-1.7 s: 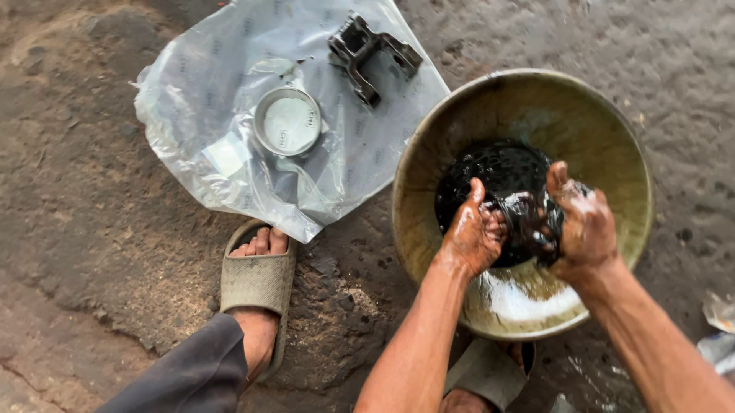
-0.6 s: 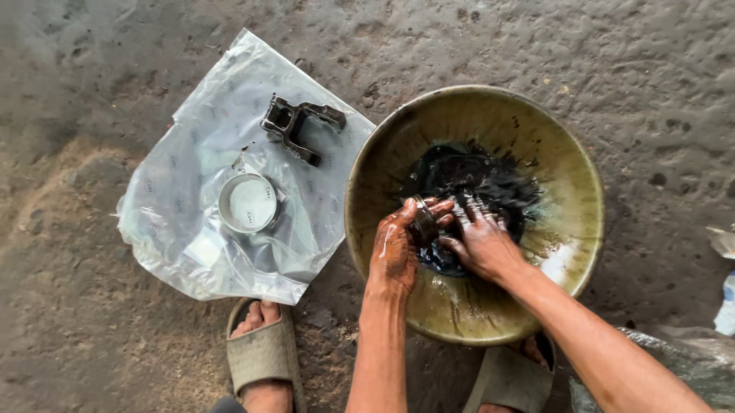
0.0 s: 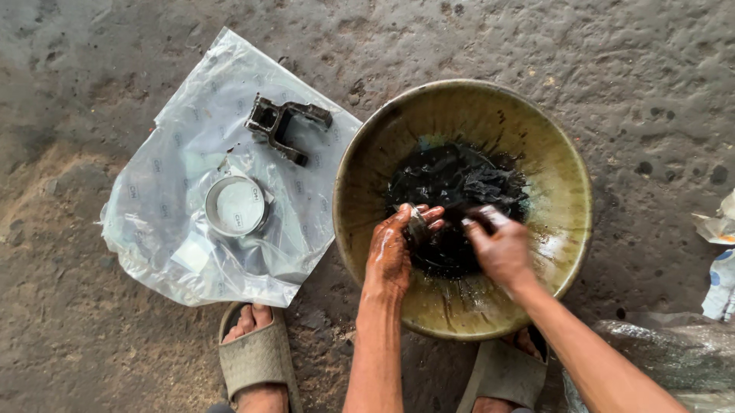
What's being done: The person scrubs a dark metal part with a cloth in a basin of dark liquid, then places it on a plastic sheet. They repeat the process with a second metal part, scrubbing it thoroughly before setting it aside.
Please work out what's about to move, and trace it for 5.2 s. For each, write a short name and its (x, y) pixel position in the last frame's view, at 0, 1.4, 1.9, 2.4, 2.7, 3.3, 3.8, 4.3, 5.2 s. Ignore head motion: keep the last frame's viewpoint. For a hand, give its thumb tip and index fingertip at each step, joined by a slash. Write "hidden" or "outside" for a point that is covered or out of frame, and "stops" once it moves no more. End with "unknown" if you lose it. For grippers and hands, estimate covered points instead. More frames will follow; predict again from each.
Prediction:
metal ring sleeve: (418, 226) (445, 229) (441, 228) (441, 240) (447, 236) (449, 239) (456, 241) (452, 251) (456, 247)
left hand: (408, 203)/(428, 207) (412, 220)/(459, 221) (418, 212)/(438, 224) (407, 195)/(448, 245) (409, 203)/(442, 244) (401, 212)/(436, 248) (415, 203)/(455, 246) (413, 225)/(450, 251) (438, 235)/(450, 261)
right hand: (474, 227)/(471, 220) (454, 250)/(448, 220) (454, 246)/(450, 222) (473, 241)/(452, 230) (470, 240)/(451, 224) (472, 232)/(460, 220) (473, 244)/(471, 219) (471, 247)/(467, 226) (474, 242)/(467, 226)

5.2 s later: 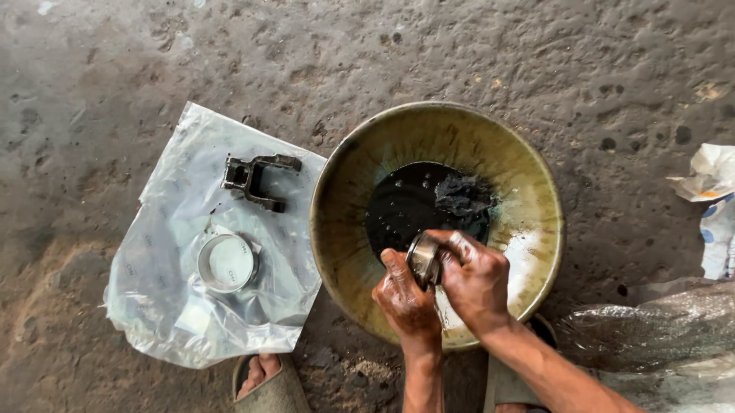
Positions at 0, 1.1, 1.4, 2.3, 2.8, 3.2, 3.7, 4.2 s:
left hand: (398, 251)/(421, 273) (420, 261)/(383, 246) (423, 272)/(396, 261) (389, 243)/(430, 266) (394, 241)/(428, 266) (393, 244)/(426, 268) (415, 243)/(424, 258) (397, 246)/(427, 263)
right hand: (442, 249)/(433, 235) (436, 245)/(433, 238) (424, 252)/(417, 254) (432, 250)/(423, 247) (434, 245)/(428, 238) (440, 248)/(427, 240) (426, 246)/(419, 248) (430, 257)/(416, 252)

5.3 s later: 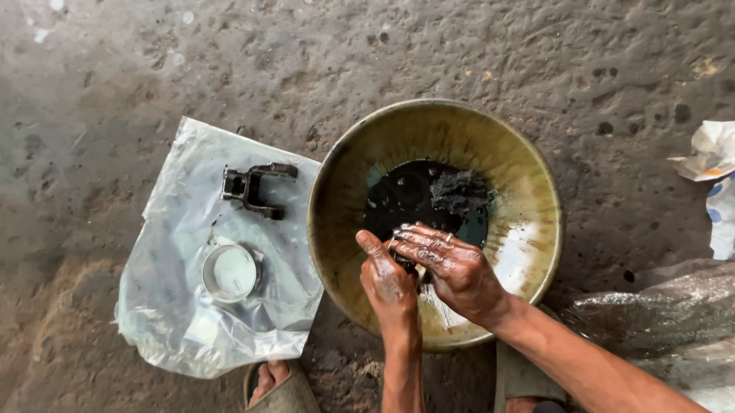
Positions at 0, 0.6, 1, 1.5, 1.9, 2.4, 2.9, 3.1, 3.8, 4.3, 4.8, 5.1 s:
metal ring sleeve: (409, 259) (404, 244) (396, 233) (399, 252) (406, 244) (409, 246) (404, 240) (396, 241) (414, 254) (405, 251) (413, 251) (408, 243)
small dark sandpaper piece: hidden hidden hidden hidden hidden hidden hidden hidden (444, 249) (410, 288) hidden hidden
left hand: (366, 248)/(402, 276) (380, 251)/(425, 232) (390, 269)/(419, 235) (397, 272)/(403, 243) (404, 279)/(423, 238) (384, 270)/(434, 240) (384, 275)/(433, 236) (387, 277)/(428, 240) (374, 255)/(388, 237) (392, 258)/(372, 230) (419, 249)/(402, 220) (421, 234)/(404, 206)
right hand: (423, 251)/(398, 244) (415, 255)/(407, 235) (399, 257)/(401, 227) (430, 272)/(415, 249) (417, 261)/(410, 229) (431, 277)/(416, 248) (411, 267)/(408, 230) (413, 273)/(410, 237) (463, 258)/(449, 244) (420, 301)/(405, 290) (433, 285)/(414, 281) (435, 261)/(417, 253)

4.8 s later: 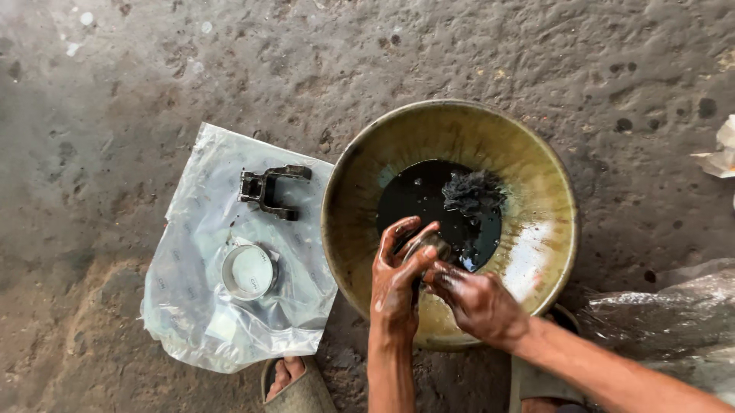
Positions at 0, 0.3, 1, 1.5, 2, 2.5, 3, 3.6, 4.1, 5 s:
metal ring sleeve: (426, 252) (423, 245) (425, 243) (426, 240) (421, 244) (413, 245) (416, 240) (441, 245) (448, 255) (445, 260)
small dark sandpaper piece: hidden hidden hidden hidden (427, 269) (428, 252) hidden hidden hidden hidden
left hand: (432, 250)/(416, 221) (435, 235)/(419, 208) (432, 231)/(405, 200) (430, 228)/(396, 201) (419, 234)/(386, 210) (405, 222)/(387, 217) (432, 256)/(388, 212) (445, 268)/(404, 214) (457, 278)/(432, 220) (458, 284)/(399, 235)
right hand: (449, 287)/(429, 282) (452, 263)/(433, 255) (454, 263)/(437, 256) (436, 268)/(425, 261) (421, 287)/(411, 285) (418, 267)/(414, 254) (454, 243)/(447, 244) (473, 259)/(461, 261) (474, 287)/(456, 289) (468, 285)/(464, 284)

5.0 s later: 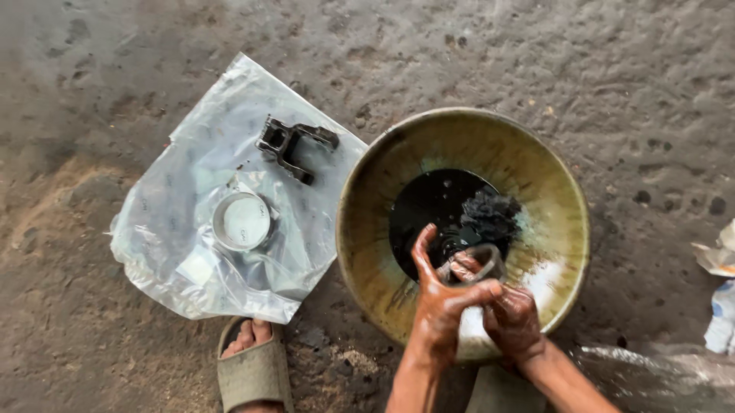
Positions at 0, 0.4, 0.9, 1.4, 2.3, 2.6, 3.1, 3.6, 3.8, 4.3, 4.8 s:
metal ring sleeve: (473, 267) (471, 266) (478, 269) (441, 255) (453, 246) (452, 246) (460, 253) (445, 252) (458, 249) (472, 251) (489, 264)
small dark sandpaper piece: hidden hidden hidden (491, 252) (453, 269) (454, 269) (445, 275) (436, 281) hidden hidden hidden
left hand: (500, 293)/(436, 229) (498, 287)/(429, 228) (492, 282)/(432, 232) (438, 255)/(432, 226) (450, 245)/(455, 238) (445, 247)/(457, 238) (454, 250)/(462, 246) (450, 244)/(455, 242) (461, 250)/(461, 245) (457, 247)/(441, 216) (428, 228)/(478, 204)
right hand: (482, 298)/(476, 296) (486, 294)/(480, 295) (480, 292)/(474, 294) (507, 241)/(503, 239) (457, 293)/(439, 286) (461, 287)/(438, 270) (451, 289)/(444, 296) (445, 297)/(448, 303) (466, 285)/(463, 279) (483, 259)/(471, 256) (520, 252)/(506, 248)

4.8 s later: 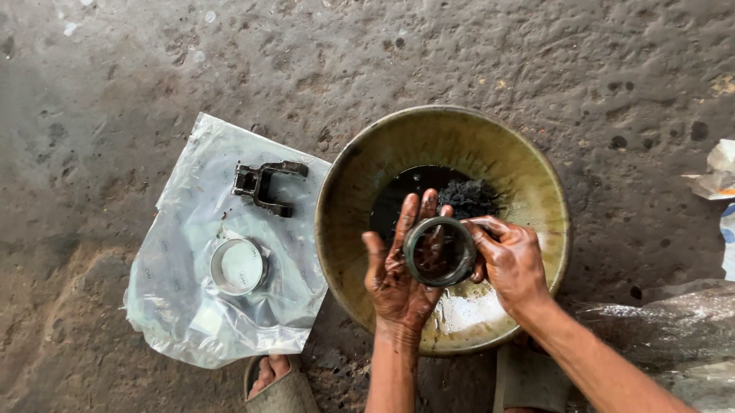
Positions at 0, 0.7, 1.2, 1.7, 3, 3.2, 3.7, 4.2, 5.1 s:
metal ring sleeve: (440, 251) (439, 245) (441, 243) (429, 245) (424, 248) (438, 246) (450, 248) (444, 246) (436, 230)
left hand: (367, 235)/(413, 198) (411, 218)/(441, 208) (436, 221)/(439, 218) (428, 219)/(432, 218) (422, 219)/(426, 219) (434, 225)/(437, 224) (443, 221)/(447, 221) (432, 222)/(435, 219) (399, 190)/(441, 197)
right hand: (470, 231)/(458, 230) (449, 291)/(436, 269) (446, 283)/(437, 286) (450, 282)/(433, 264) (443, 276)/(426, 263) (453, 269)/(431, 253) (455, 281)/(443, 262) (443, 271)/(433, 271) (456, 262)/(433, 248)

